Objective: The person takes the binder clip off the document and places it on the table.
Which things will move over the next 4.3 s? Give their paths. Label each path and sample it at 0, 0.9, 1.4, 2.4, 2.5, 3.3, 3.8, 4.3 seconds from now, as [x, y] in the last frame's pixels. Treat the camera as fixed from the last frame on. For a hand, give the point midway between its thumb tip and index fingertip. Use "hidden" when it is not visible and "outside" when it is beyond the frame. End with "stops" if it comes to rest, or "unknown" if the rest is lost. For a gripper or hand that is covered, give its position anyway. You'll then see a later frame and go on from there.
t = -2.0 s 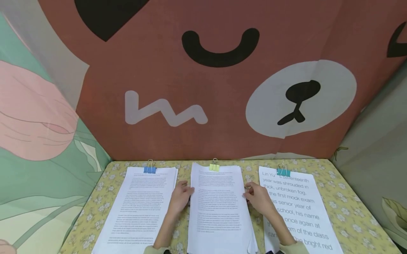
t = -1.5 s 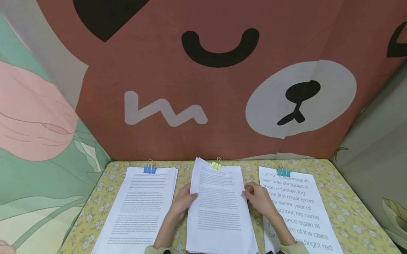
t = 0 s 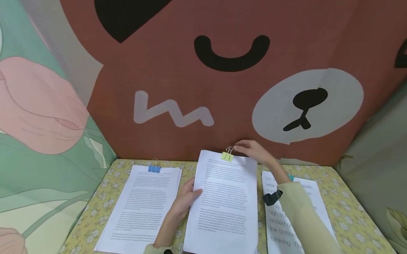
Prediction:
yellow binder clip: [227, 157] [234, 160] [233, 155] [251, 162] [252, 166] [250, 189] [247, 197] [248, 200]
small-print paper stack: [224, 202] [227, 202] [226, 202] [218, 201] [218, 201] [215, 203] stops
left hand: [205, 182] [207, 184] [208, 185] [200, 182] [200, 182] [197, 184] [194, 186] [193, 187]
right hand: [236, 147] [234, 159] [232, 153] [252, 158] [253, 161] [252, 184] [249, 191] [249, 194]

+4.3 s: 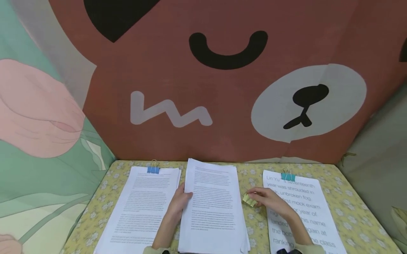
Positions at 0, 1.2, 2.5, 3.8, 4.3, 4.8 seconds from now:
blue binder clip: [153, 169] [153, 169] [153, 169] [153, 166] [164, 151] [189, 144]
small-print paper stack: [142, 209] [142, 209] [142, 209] [143, 207] [156, 197] [189, 192]
left hand: [193, 188] [189, 186] [117, 196] [121, 195] [130, 187] [165, 185]
right hand: [250, 194] [254, 204] [186, 193] [174, 204] [186, 187] [219, 177]

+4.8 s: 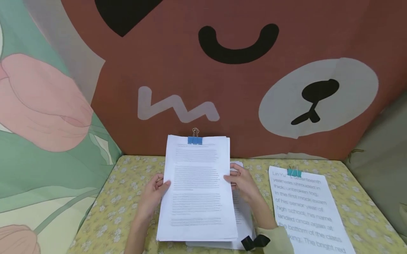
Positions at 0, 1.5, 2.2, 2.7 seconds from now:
blue binder clip: [195, 140] [222, 148] [226, 153] [227, 154]
small-print paper stack: [196, 187] [222, 197] stops
left hand: [172, 180] [205, 181] stops
right hand: [225, 172] [234, 137] [228, 147] [228, 149]

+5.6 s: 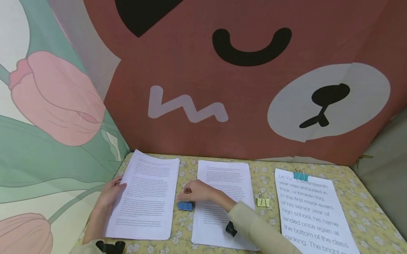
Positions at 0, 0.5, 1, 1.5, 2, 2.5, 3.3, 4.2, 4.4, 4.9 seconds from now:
teal binder clip: [301, 176] [301, 176] [301, 176] [301, 176] [301, 176] [301, 176] [301, 176] [303, 173] [303, 165] [299, 152]
left hand: [126, 180] [124, 180] [128, 172] [195, 165] [255, 186] [280, 200] [288, 205] [290, 211] [291, 207] [286, 199]
right hand: [184, 200] [180, 199] [181, 196] [234, 176] [295, 178] [327, 190] [349, 199] [342, 204] [347, 198] [341, 189]

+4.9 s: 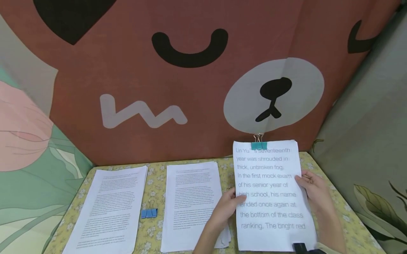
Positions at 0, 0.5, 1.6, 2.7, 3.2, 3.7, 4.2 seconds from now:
teal binder clip: [259, 145] [226, 148] [231, 154] [243, 144] [268, 137] [293, 159] [306, 187]
large-print paper stack: [271, 194] [238, 197] [235, 204] [240, 201] [260, 204] [275, 204] [273, 203]
left hand: [249, 192] [222, 184] [222, 187] [228, 190] [246, 191] [260, 190] [254, 187]
right hand: [296, 175] [263, 177] [228, 146] [243, 138] [271, 131] [296, 150] [306, 176]

